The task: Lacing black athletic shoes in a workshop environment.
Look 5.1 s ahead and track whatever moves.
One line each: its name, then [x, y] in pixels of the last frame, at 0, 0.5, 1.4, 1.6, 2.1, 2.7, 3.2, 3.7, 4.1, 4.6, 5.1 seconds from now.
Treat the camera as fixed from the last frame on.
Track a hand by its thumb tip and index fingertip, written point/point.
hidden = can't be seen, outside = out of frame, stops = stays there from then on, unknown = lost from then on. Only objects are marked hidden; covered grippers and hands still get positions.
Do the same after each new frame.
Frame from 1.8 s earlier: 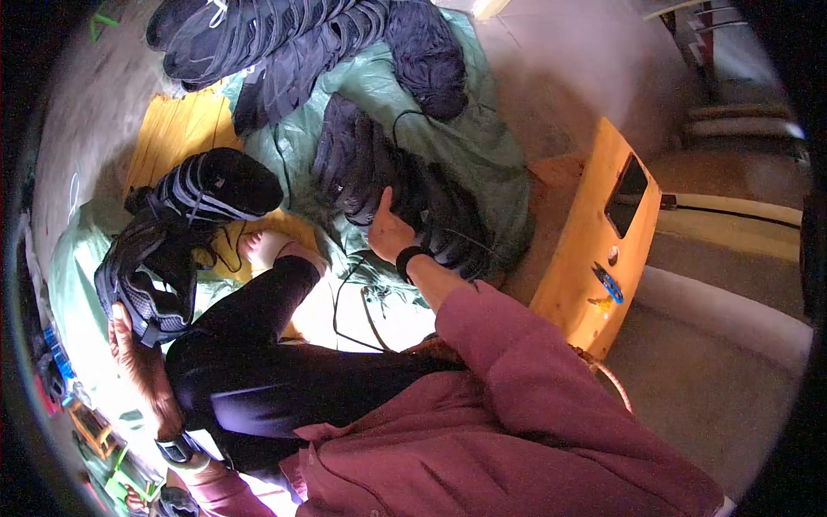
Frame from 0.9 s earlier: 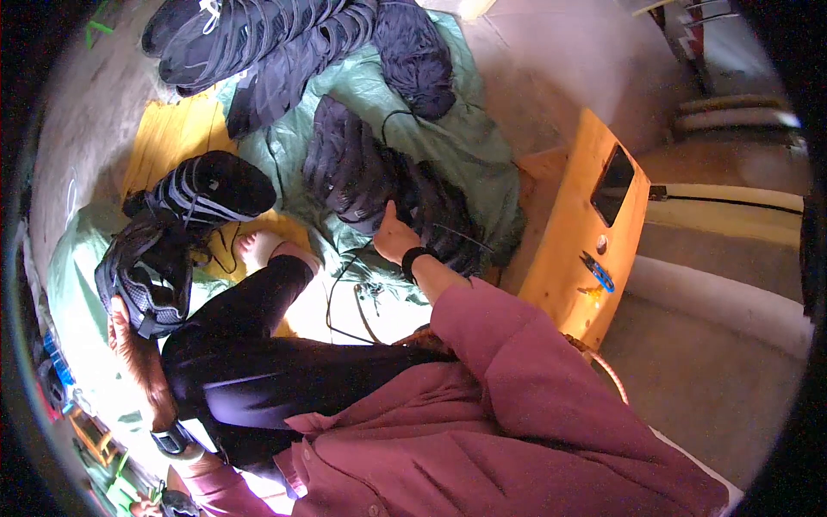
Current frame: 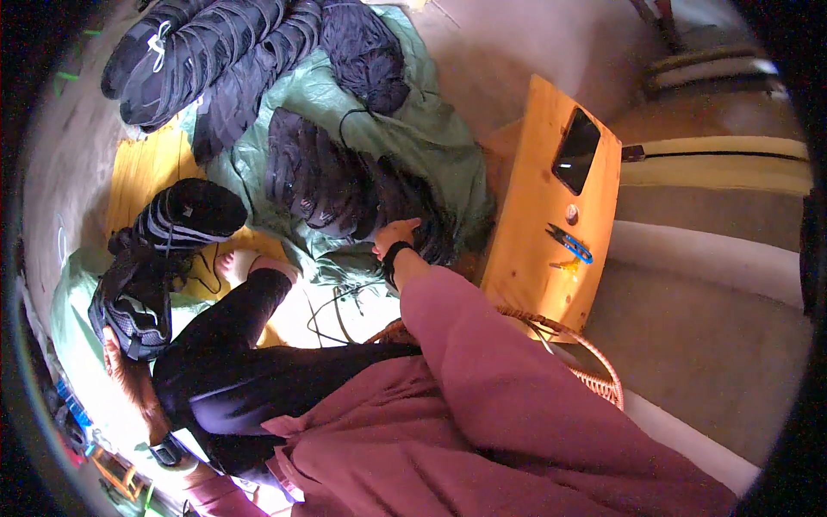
laced black shoe upper: [133, 301] [133, 299] [113, 291] [105, 305] [174, 283] [259, 237] [256, 239] [221, 242] stops
stack of laced black shoe uppers: [319, 174] [319, 174] [319, 174] [319, 174] [319, 174] [319, 174] [319, 174] [319, 174] [300, 144] [350, 124] [360, 121]
left hand: [104, 341]/[109, 323] [103, 338]/[109, 321] [198, 330]/[172, 313] [222, 330]/[190, 302] [186, 320]/[176, 308] [191, 328]/[184, 316] [197, 326]/[192, 317] [198, 326]/[193, 315] [202, 326]/[192, 316] [201, 330]/[193, 318] [206, 326]/[202, 316]
right hand: [388, 225]/[418, 215] [380, 222]/[405, 212] [200, 337]/[125, 292] [225, 323]/[164, 296] [273, 263]/[276, 258] [330, 246]/[337, 243] [322, 250]/[329, 248] [291, 200]/[248, 178] [356, 180]/[315, 176] [394, 160]/[372, 155] [403, 159]/[370, 147]

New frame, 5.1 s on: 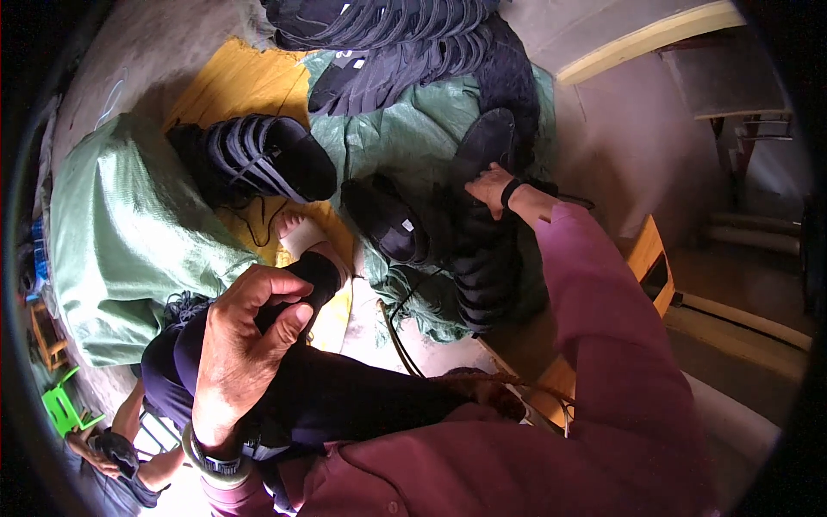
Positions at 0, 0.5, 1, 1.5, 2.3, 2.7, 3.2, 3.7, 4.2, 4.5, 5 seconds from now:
laced black shoe upper: [386, 220] [378, 224] [386, 223] [405, 239] [398, 242] [394, 243] [386, 255] stops
unlaced black shoe upper: [300, 159] [300, 159] [300, 159] [300, 159] [300, 159] [300, 159] [300, 159] [295, 154] [281, 176] [281, 164] [203, 277]
black binding strap: [258, 220] [258, 220] [258, 220] [258, 220] [258, 220] [258, 220] [258, 220] [258, 220] [293, 188] [307, 153] [185, 177]
left hand: [310, 312]/[302, 294] [309, 309]/[301, 288] [314, 313]/[303, 288] [315, 314]/[305, 289] [312, 317]/[299, 292] [314, 320]/[302, 293] [326, 321]/[315, 300] [325, 334]/[312, 300] [340, 334]/[330, 306] [282, 298]/[276, 274] [205, 195]/[187, 139]
right hand: [503, 219]/[477, 192] [421, 243]/[412, 239] [419, 263]/[409, 258] [427, 285]/[418, 276] [402, 299]/[402, 281] [401, 300]/[414, 289] [344, 237]/[353, 218] [280, 177]/[290, 168] [320, 193]/[315, 183] [355, 149]/[337, 136] [413, 225]/[344, 156]

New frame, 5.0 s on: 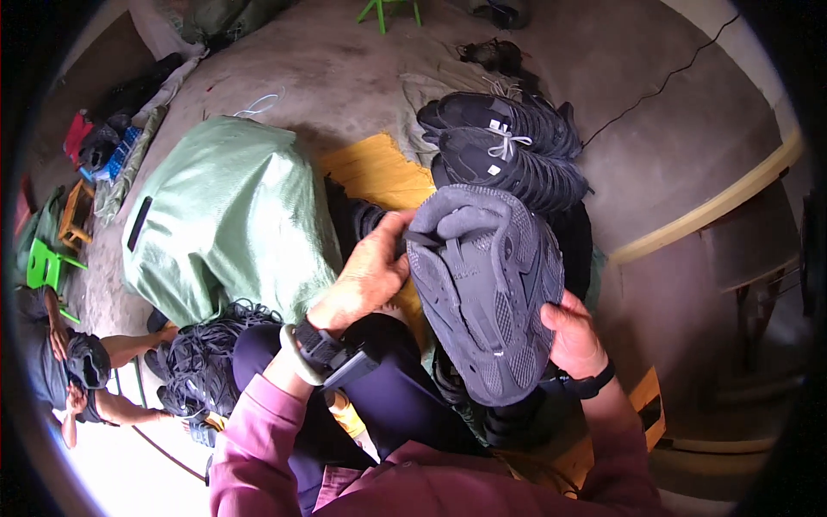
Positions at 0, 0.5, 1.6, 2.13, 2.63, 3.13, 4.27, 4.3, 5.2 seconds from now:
unlaced black shoe upper: [488, 291] [548, 291] [374, 379] [386, 369] [386, 369] [391, 377] [380, 373] [380, 372] [373, 369]
black binding strap: [413, 237] [346, 214] [309, 255] [321, 271] [401, 231] [692, 230] [757, 316] [760, 323] [590, 354]
left hand: [420, 255]/[424, 216] [339, 206]/[361, 221] [295, 231]/[327, 236] [348, 260]/[373, 259] [300, 238]/[335, 222] [356, 278]/[362, 275] [349, 265]/[359, 267] [349, 265]/[358, 266] [342, 268]/[351, 267]
right hand: [547, 311]/[518, 276] [612, 309]/[581, 287] [406, 384]/[397, 376] [364, 267]/[354, 241] [506, 207]/[494, 204] [735, 213]/[728, 205] unknown

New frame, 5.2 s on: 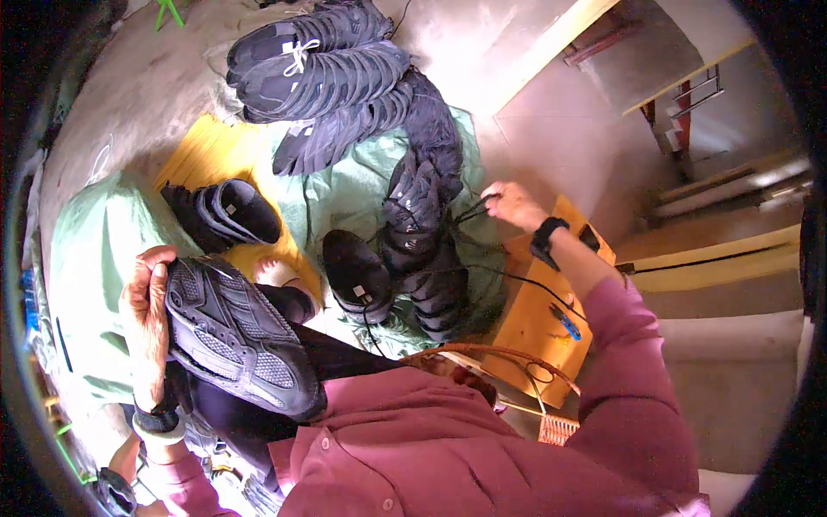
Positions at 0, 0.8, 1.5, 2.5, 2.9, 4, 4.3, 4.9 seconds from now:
unlaced black shoe upper: [242, 336] [221, 333] [193, 316] [193, 316] [193, 316] [193, 316] [193, 316] [216, 342]
stack of unlaced black shoe uppers: [224, 215] [224, 215] [220, 215] [221, 229] [224, 230] [245, 251] [224, 255] [224, 255]
left hand: [160, 264]/[172, 257] [146, 350]/[154, 338] [182, 248]/[188, 239] [195, 264]/[185, 254] [208, 281]/[203, 271] [211, 303]/[219, 307] [201, 312]/[205, 302] [193, 390]/[193, 383]
right hand: [487, 202]/[480, 198] [270, 249]/[272, 236] [237, 250]/[243, 226] [234, 254]/[237, 238] [235, 246]/[233, 238] [265, 251]/[257, 234] [247, 235]/[237, 224] [262, 312]/[241, 289]

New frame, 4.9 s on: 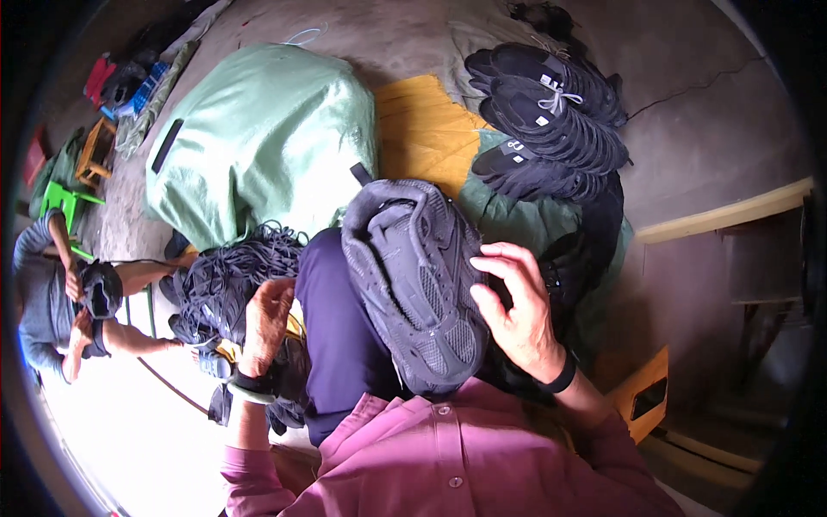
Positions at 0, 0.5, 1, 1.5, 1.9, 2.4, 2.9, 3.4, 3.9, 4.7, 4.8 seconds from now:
unlaced black shoe upper: [413, 284] [417, 291] [424, 291] [424, 291] [423, 287] [429, 287] [429, 287] [431, 290] [440, 289] [431, 285] [428, 285]
left hand: [293, 290]/[295, 283] [317, 316]/[321, 308] [354, 363]/[355, 351] [408, 382]/[406, 358] [405, 368]/[398, 348] [419, 355]/[406, 336] [427, 353]/[427, 335] [376, 403]/[393, 390] [269, 290]/[257, 279] [224, 288]/[222, 288] [232, 295]/[229, 291]
right hand: [476, 292]/[478, 263] [437, 338]/[475, 270] [449, 341]/[483, 274] [459, 337]/[481, 275] [450, 331]/[478, 274] [473, 321]/[489, 275] [471, 331]/[490, 286] [458, 345]/[479, 294] [478, 354]/[496, 298] [466, 354]/[481, 299] [468, 355]/[486, 293]

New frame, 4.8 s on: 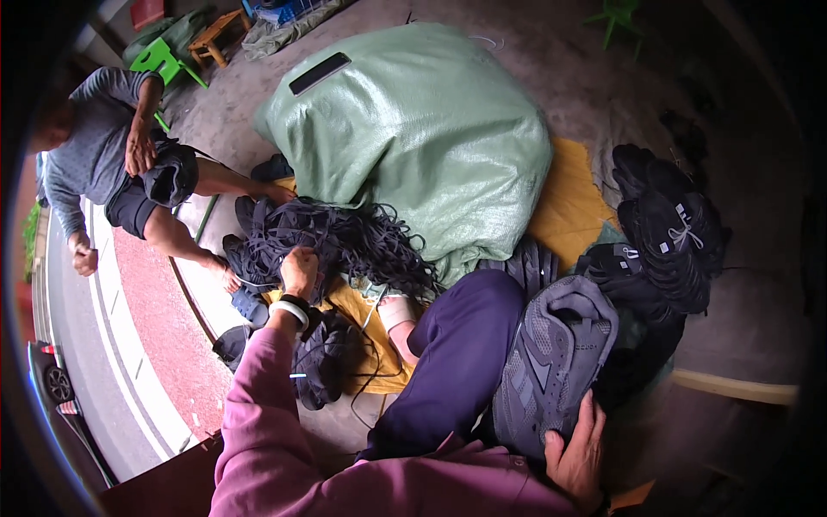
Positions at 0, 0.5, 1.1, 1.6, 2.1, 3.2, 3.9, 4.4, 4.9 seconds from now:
black shoelace: [302, 248] [307, 270] [441, 397] [600, 436] [561, 420] [563, 397] stops
left hand: [315, 257]/[312, 250] [314, 272]/[311, 268] [483, 473]/[493, 462] [434, 462]/[441, 455] [339, 390]/[342, 387] [537, 398]/[542, 393] [539, 393]/[535, 389] stops
right hand: [552, 436]/[592, 393] [558, 442]/[587, 403] [517, 437]/[464, 428] [761, 342]/[761, 345] [759, 384]/[760, 378] [579, 405]/[584, 402] [575, 399]/[585, 402] [578, 402]/[590, 406] [574, 398]/[580, 393]

